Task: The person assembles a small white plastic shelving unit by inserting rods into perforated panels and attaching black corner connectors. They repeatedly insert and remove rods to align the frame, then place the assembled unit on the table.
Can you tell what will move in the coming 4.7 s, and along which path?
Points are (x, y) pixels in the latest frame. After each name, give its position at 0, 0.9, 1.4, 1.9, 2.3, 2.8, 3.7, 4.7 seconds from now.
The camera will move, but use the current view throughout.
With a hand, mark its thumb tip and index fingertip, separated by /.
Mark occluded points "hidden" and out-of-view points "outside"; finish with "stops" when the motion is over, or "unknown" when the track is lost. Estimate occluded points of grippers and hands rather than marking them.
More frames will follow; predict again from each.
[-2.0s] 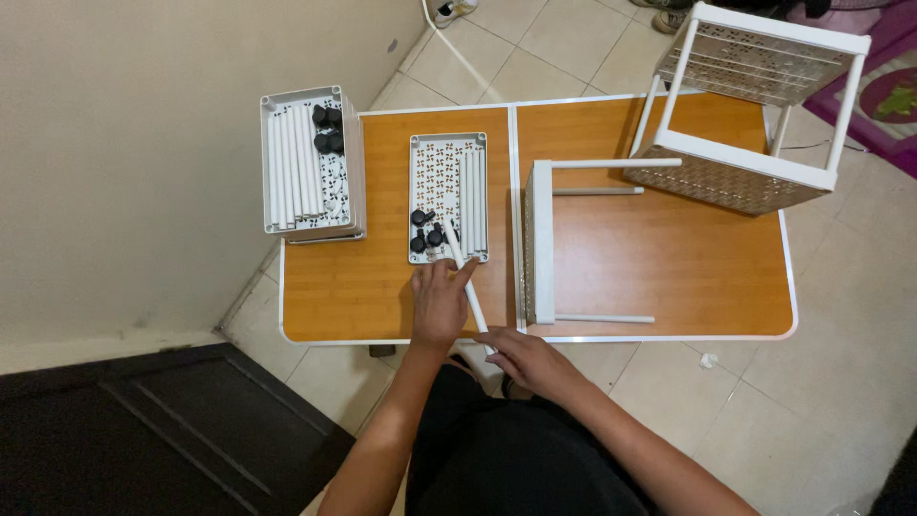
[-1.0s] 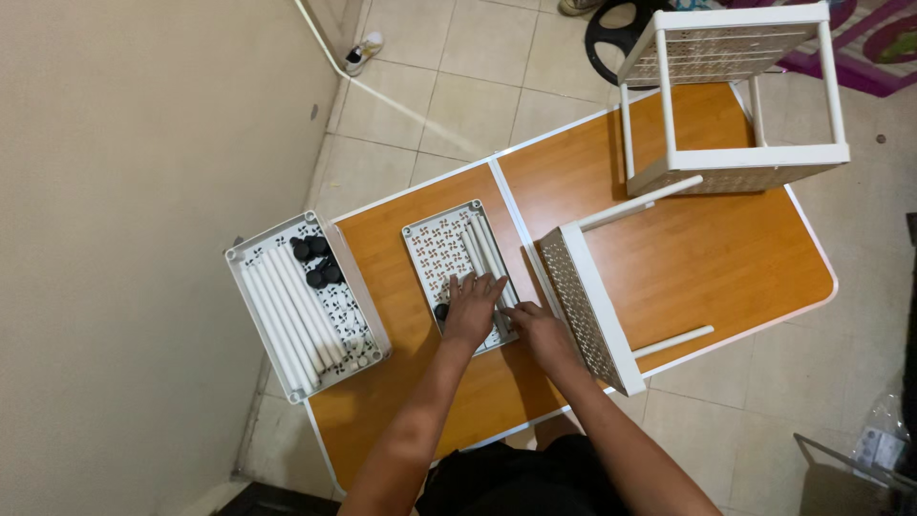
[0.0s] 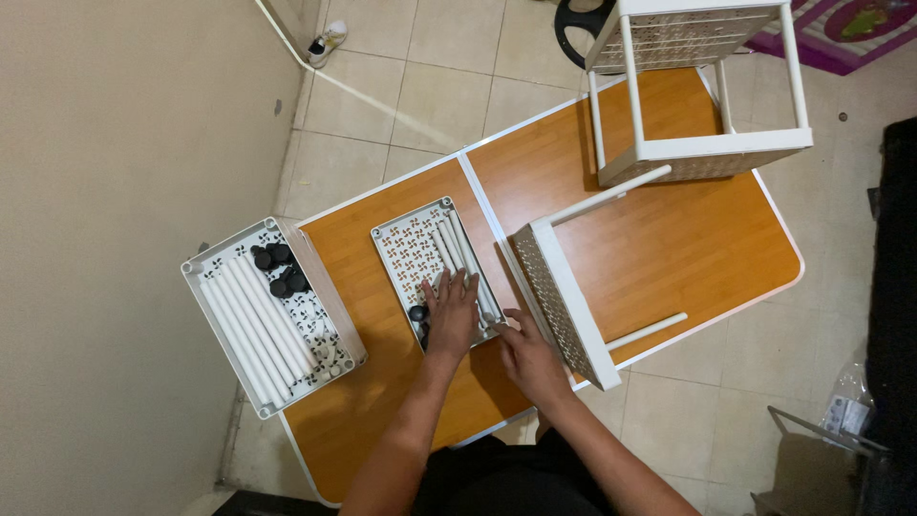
empty white perforated shelf panel: (565, 304) (555, 314) (563, 331) (562, 332) (561, 333) (559, 333) stops
white plastic rod: (609, 195) (603, 201) (604, 222) stops
left hand: (470, 309)/(474, 273) (542, 263)/(513, 237) (560, 284)/(526, 254) (560, 288)/(526, 257) stops
right hand: (505, 347)/(496, 328) (590, 250)/(580, 233) (565, 251)/(553, 239) (557, 258)/(550, 243) stops

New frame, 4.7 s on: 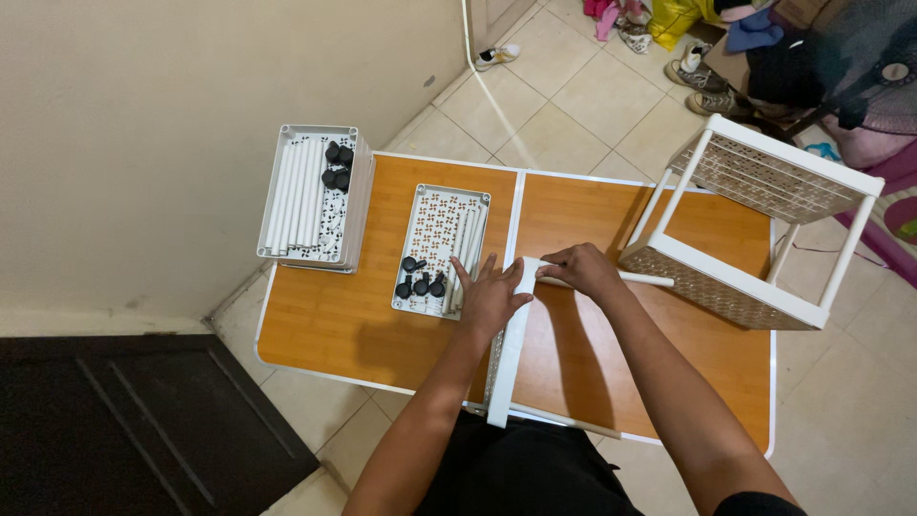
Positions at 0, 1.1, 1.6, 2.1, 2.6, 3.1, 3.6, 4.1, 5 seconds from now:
empty white perforated shelf panel: (510, 341) (515, 341) (517, 334) (517, 334) (517, 334) (517, 334) (517, 334) (507, 330) (485, 279)
white plastic rod: (608, 275) (585, 309) (446, 263) (440, 249) (449, 242) (452, 242) (450, 241) hidden hidden
white plastic rod: (586, 273) (586, 273) (586, 273) (586, 273) (586, 273) (586, 273) (586, 273) (586, 273) (581, 198)
white plastic rod: (566, 421) (566, 421) (566, 421) (566, 421) (566, 421) (566, 421) (566, 421) (566, 421) (556, 242)
left hand: (531, 299)/(521, 260) (525, 282)/(530, 276) (416, 226)/(421, 218) (428, 264)/(449, 242) (435, 258)/(460, 244) (438, 266)/(463, 249) (450, 277)/(463, 254) (485, 302)/(493, 283) (448, 297)/(462, 270)
right hand: (537, 274)/(544, 263) (532, 299)/(524, 267) (473, 315)/(473, 309) (422, 304)/(421, 280) (446, 297)/(440, 270) (447, 300)/(444, 285) (442, 299)/(444, 278) (517, 296)/(531, 282) (509, 346)/(511, 339)

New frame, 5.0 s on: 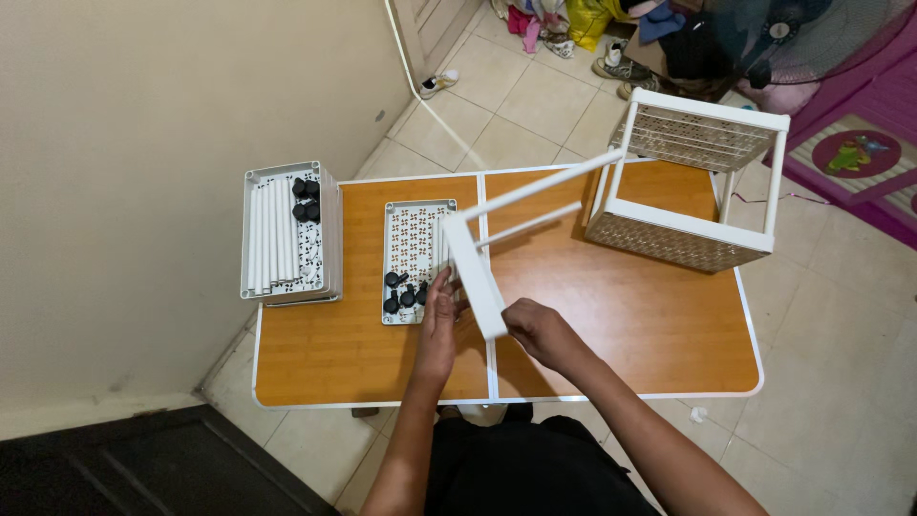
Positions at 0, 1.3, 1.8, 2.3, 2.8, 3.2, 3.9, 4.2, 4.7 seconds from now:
empty white perforated shelf panel: (471, 277) (500, 280) (501, 283) (493, 283) (493, 278) (494, 275) (495, 275) (493, 273) (501, 272)
white plastic rod: (543, 183) (596, 307) (600, 318) (587, 339) (583, 335) (583, 334) (591, 349) (587, 350) (495, 322)
white plastic rod: (529, 225) (553, 189) stops
left hand: (440, 293)/(448, 269) (506, 347)/(496, 309) (515, 351)/(508, 324) (519, 363)/(518, 335) (515, 356)/(516, 330) (514, 356)/(516, 330) (515, 356)/(516, 330) (529, 358)/(527, 340) (438, 300)/(444, 295)
right hand: (507, 331)/(507, 324) (531, 348)/(520, 326) (529, 347)/(525, 333) (530, 362)/(523, 344) (529, 353)/(524, 342) (527, 354)/(527, 343) (532, 358)/(534, 343) (536, 357)/(529, 340) (538, 354)/(534, 334)

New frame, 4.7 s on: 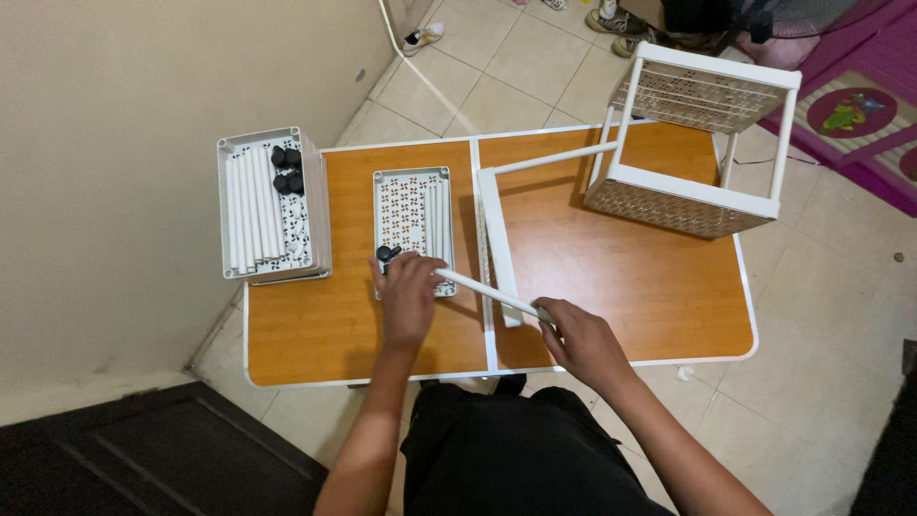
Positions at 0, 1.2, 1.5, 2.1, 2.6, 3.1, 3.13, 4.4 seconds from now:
empty white perforated shelf panel: (497, 248) (497, 248) (497, 248) (497, 248) (483, 235) (495, 248) (496, 247) (489, 289)
white plastic rod: (496, 294) (425, 218) (427, 221) (420, 221) hidden hidden hidden hidden
white plastic rod: (555, 158) (555, 158) (555, 158) (555, 158) (555, 158) (554, 154) (555, 153) (576, 217)
left hand: (439, 272)/(445, 267) (412, 270)/(430, 243) (413, 269)/(433, 243) (410, 260)/(429, 234) (448, 222)/(447, 198) (497, 208)/(467, 163) (498, 208)/(468, 163) (501, 243)/(486, 199)
right hand: (542, 326)/(538, 306) (430, 281)/(420, 264) (428, 278)/(423, 265) (424, 273)/(419, 252) (467, 211)/(464, 191) (504, 168)/(498, 152) (504, 170)/(499, 154) (506, 214)/(512, 206)

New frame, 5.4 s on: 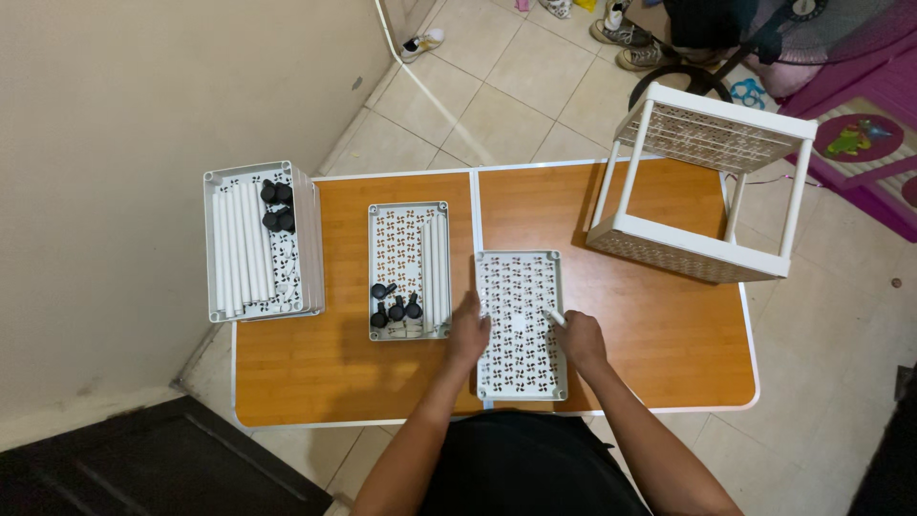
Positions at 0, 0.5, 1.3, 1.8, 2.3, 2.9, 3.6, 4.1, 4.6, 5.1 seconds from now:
white perforated tray with rods and casters: (410, 271) (410, 271) (410, 271) (410, 271) (410, 271) (410, 271) (412, 256) (408, 272) (458, 299) (523, 321)
empty white perforated shelf panel: (520, 325) (529, 325) (539, 316) (539, 316) (539, 316) (539, 316) (539, 316) (539, 316) (539, 316) hidden
white plastic rod: (563, 322) (572, 323) (463, 314) (402, 288) (407, 259) (408, 255) (414, 259) (411, 275) (466, 307) (532, 330)
left hand: (489, 314)/(479, 286) (496, 344)/(487, 313) (450, 300)/(448, 288) (401, 261)/(392, 235) (408, 287)/(418, 263) (406, 285)/(411, 259) (376, 304)/(371, 271) (374, 299)/(372, 279) (419, 334)/(417, 312) (481, 353)/(477, 331)
right hand: (557, 326)/(564, 328) (562, 324)/(570, 322) (467, 332)/(482, 301) (409, 342)/(402, 312) (415, 322)/(407, 289) (416, 313)/(415, 292) (453, 294)/(453, 294) (449, 304)/(452, 307) (507, 347)/(510, 330) (572, 373)/(572, 367)

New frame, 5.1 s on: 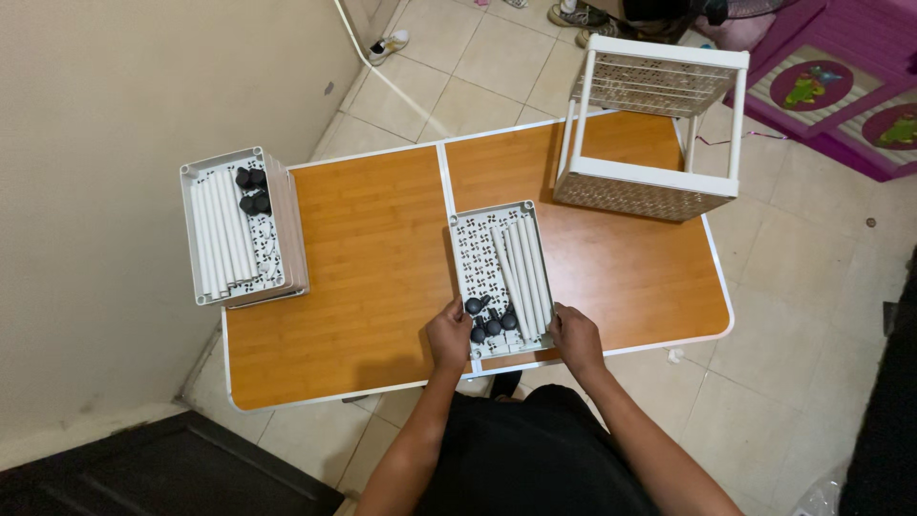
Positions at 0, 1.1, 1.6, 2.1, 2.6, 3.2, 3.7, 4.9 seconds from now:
white perforated tray with rods and casters: (504, 280) (506, 277) (506, 278) (491, 247) (481, 229) (481, 225) stops
white plastic rod: (512, 284) (515, 280) (512, 282) (494, 248) (488, 233) (487, 227) (484, 225) (496, 221)
left hand: (467, 313)/(461, 293) (471, 306)/(466, 294) (492, 322)/(463, 305) (471, 293)/(458, 264) (462, 307)/(460, 255) (445, 296)/(459, 254) (485, 269)/(474, 234) (477, 311)/(463, 279)
right hand: (554, 321)/(554, 316) (556, 314)/(555, 296) (555, 312)/(552, 299) (525, 287)/(535, 269) (504, 307)/(507, 254) (520, 295)/(510, 256) (507, 280)/(511, 234) (551, 305)/(539, 259)

